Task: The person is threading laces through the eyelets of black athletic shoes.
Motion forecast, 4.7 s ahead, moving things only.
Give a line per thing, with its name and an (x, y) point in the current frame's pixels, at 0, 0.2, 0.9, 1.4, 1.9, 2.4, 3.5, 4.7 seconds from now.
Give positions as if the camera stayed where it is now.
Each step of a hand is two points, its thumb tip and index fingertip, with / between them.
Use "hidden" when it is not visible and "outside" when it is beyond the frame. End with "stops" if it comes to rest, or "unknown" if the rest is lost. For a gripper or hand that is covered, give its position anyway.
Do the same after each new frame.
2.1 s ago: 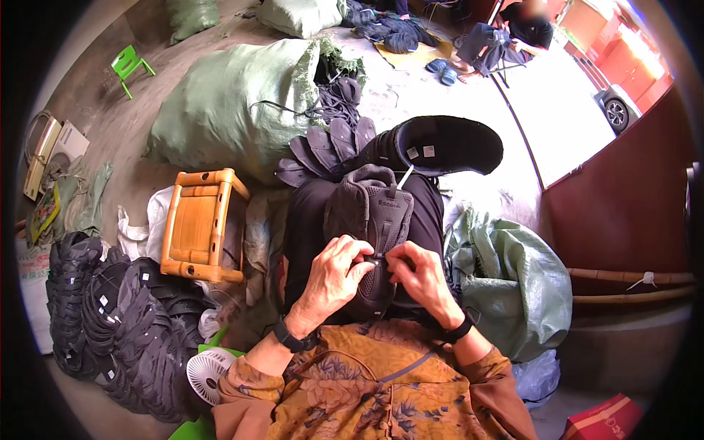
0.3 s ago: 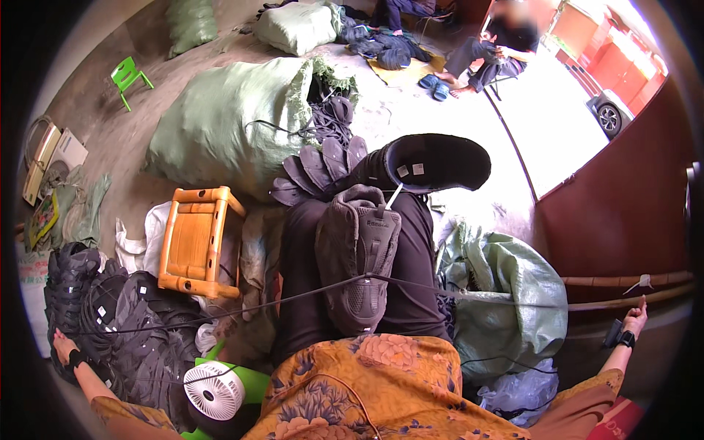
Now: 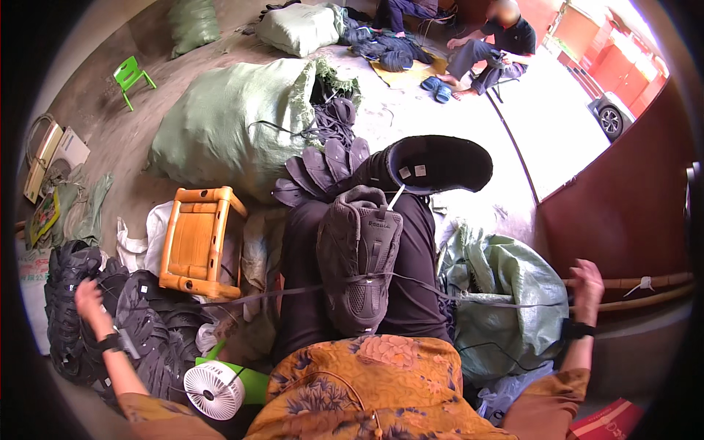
black athletic shoe upper: (360, 255) (360, 255) (370, 255) (369, 256) (366, 252) (363, 256) (379, 256) (373, 259)
black shoelace: (367, 276) (370, 276) (374, 278) (371, 278) (378, 278) (386, 281) (393, 277) (386, 273)
left hand: (76, 294)/(75, 289) (217, 254)/(217, 249) (349, 280)/(345, 275) (347, 275)/(343, 273) (353, 279)/(353, 279) (355, 286)/(356, 279) (368, 282)/(371, 278) (376, 282)/(377, 277)
right hand: (579, 267)/(576, 260) (474, 274)/(468, 268) (397, 278)/(401, 279) (392, 274)/(396, 281) (390, 276)/(392, 281) (397, 284)/(393, 263) (396, 287)/(397, 276) (393, 264)/(392, 254)

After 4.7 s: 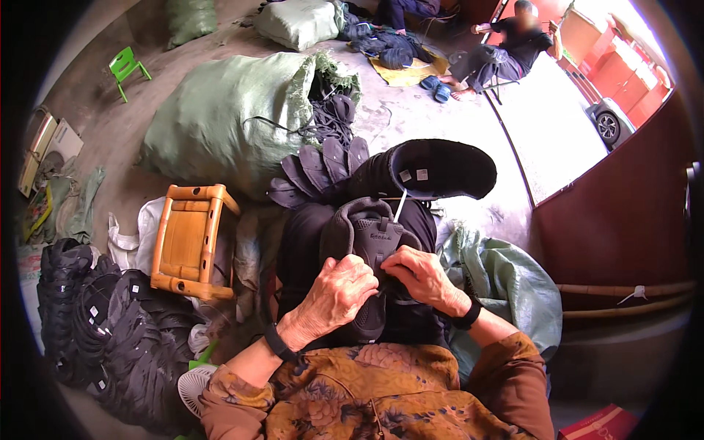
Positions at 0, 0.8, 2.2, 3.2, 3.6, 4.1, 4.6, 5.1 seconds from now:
black athletic shoe upper: (370, 262) (375, 263) (363, 263) (363, 265) (366, 266) (356, 269) (359, 266) (359, 263)
black shoelace: (382, 280) (418, 279) (365, 290) (363, 290) (358, 287) (365, 283) (382, 286) (383, 286)
left hand: (371, 292)/(372, 288) (358, 292)/(366, 283) (346, 280)/(340, 278) (343, 285)/(336, 284) (366, 246)/(367, 254) (359, 260)/(366, 254) (332, 266)/(341, 256) (366, 309)/(355, 252)
right hand: (389, 273)/(387, 263) (617, 233)/(614, 227) (362, 320)/(358, 315) (361, 324)/(355, 318) (365, 317)/(358, 314) (440, 238)/(427, 232) (554, 211)/(545, 211) (420, 269)/(415, 282)

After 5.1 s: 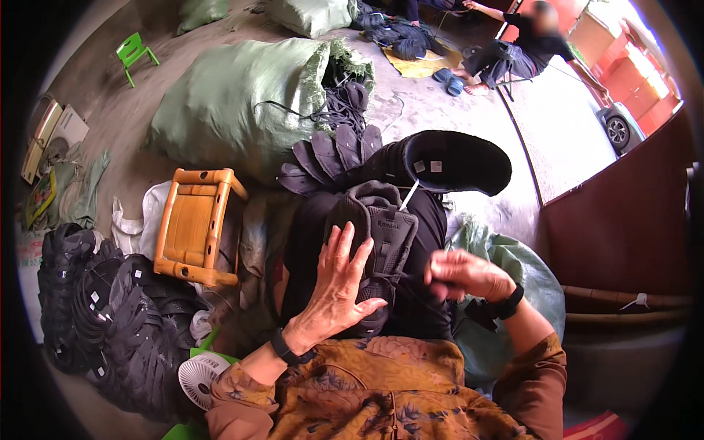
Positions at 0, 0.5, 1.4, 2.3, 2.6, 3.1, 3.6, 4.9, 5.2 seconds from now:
black shoelace: (396, 277) (411, 222) (398, 264) (405, 256) (405, 258) (397, 265) (401, 256) (392, 273) (386, 264)
left hand: (376, 300)/(369, 241) (375, 300)/(369, 238) (368, 297)/(372, 295) (383, 290)/(388, 282) (387, 284)/(391, 279) (367, 313)/(380, 302) (372, 314)/(385, 302) (265, 198)/(275, 199) (174, 190)/(180, 188)
right hand: (434, 261)/(428, 274) (523, 71)/(499, 66) (441, 260)/(439, 256) (418, 259)/(414, 258) (424, 253)/(418, 259) (422, 256)/(415, 260) (412, 184)/(399, 188) unknown

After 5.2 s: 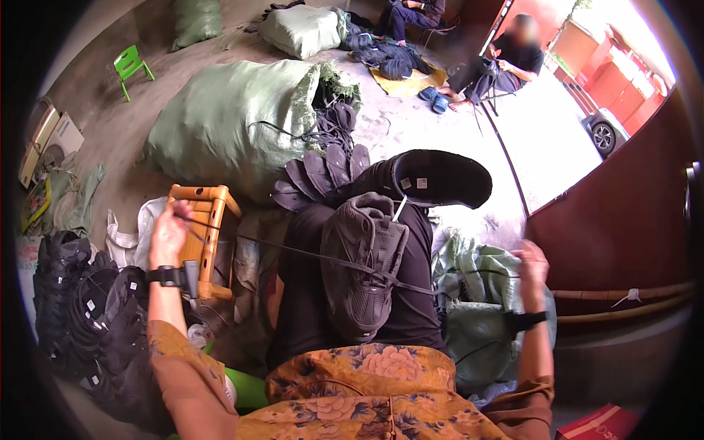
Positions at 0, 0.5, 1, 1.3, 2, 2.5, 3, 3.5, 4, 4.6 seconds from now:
black shoelace: (374, 273) (356, 284) (361, 279) (363, 278) (373, 280) (372, 284) (376, 283) (382, 287) (389, 275) (389, 273)
left hand: (171, 205)/(177, 203) (64, 281)/(67, 277) (277, 262)/(278, 252) (335, 273)/(335, 272) (347, 276)/(348, 275) (353, 279)/(353, 275) (349, 273)/(353, 269) (355, 285)/(359, 274) (359, 285)/(362, 277) (372, 292)/(370, 281)
right hand: (527, 249)/(525, 243) (395, 288)/(394, 292) (388, 281)/(390, 289) (385, 280)/(393, 280) (384, 278)/(389, 281) (383, 282)/(389, 282) (393, 284)/(389, 266) (380, 278)/(387, 275) (496, 186)/(489, 187) (420, 256)/(420, 264)

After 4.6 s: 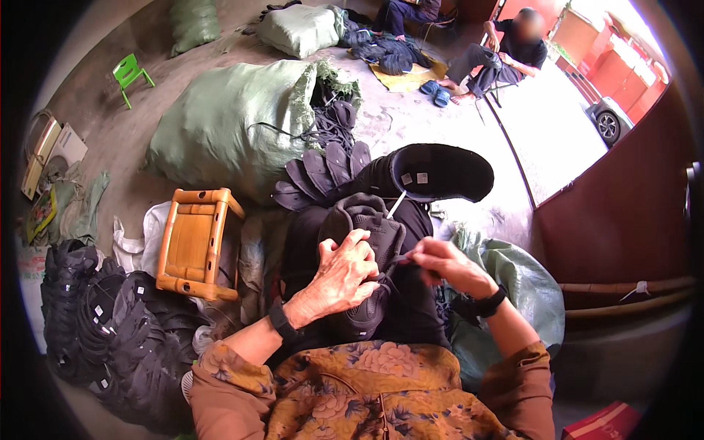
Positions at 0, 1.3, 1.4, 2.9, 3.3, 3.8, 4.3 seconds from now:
black shoelace: (391, 269) (380, 267) (380, 267) (381, 259) (381, 260) (378, 258) (408, 252)
left hand: (373, 289)/(372, 278) (357, 262)/(349, 260) (359, 259)/(351, 258) (344, 259)/(358, 254) (346, 278)/(351, 272) (337, 267)/(348, 260) (389, 256)/(394, 246)
right hand: (422, 252)/(422, 261) (408, 265)/(402, 263) (403, 265)/(397, 262) unknown

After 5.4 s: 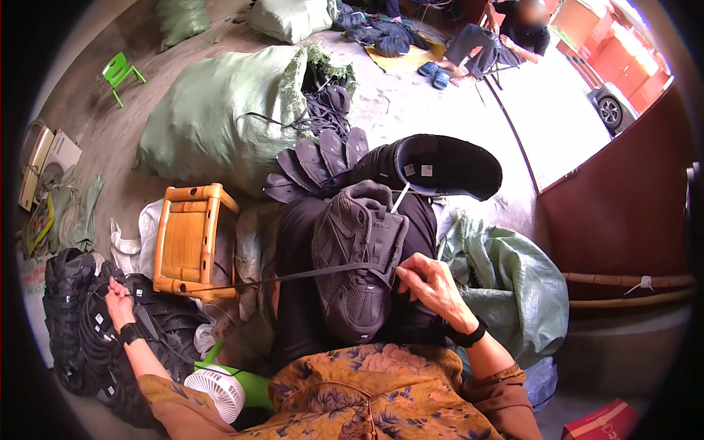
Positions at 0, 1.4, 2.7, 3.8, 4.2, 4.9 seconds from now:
black athletic shoe upper: (357, 257) (354, 259) (354, 261) (355, 263) (357, 264) (348, 268)
black shoelace: (359, 267) (356, 268) (359, 267) (374, 276) (384, 280) (377, 257)
left hand: (106, 284)/(107, 278) (324, 261)/(328, 260) (336, 263)/(332, 257) (340, 266)/(342, 260) (350, 276)/(348, 258) (344, 269)/(350, 260)

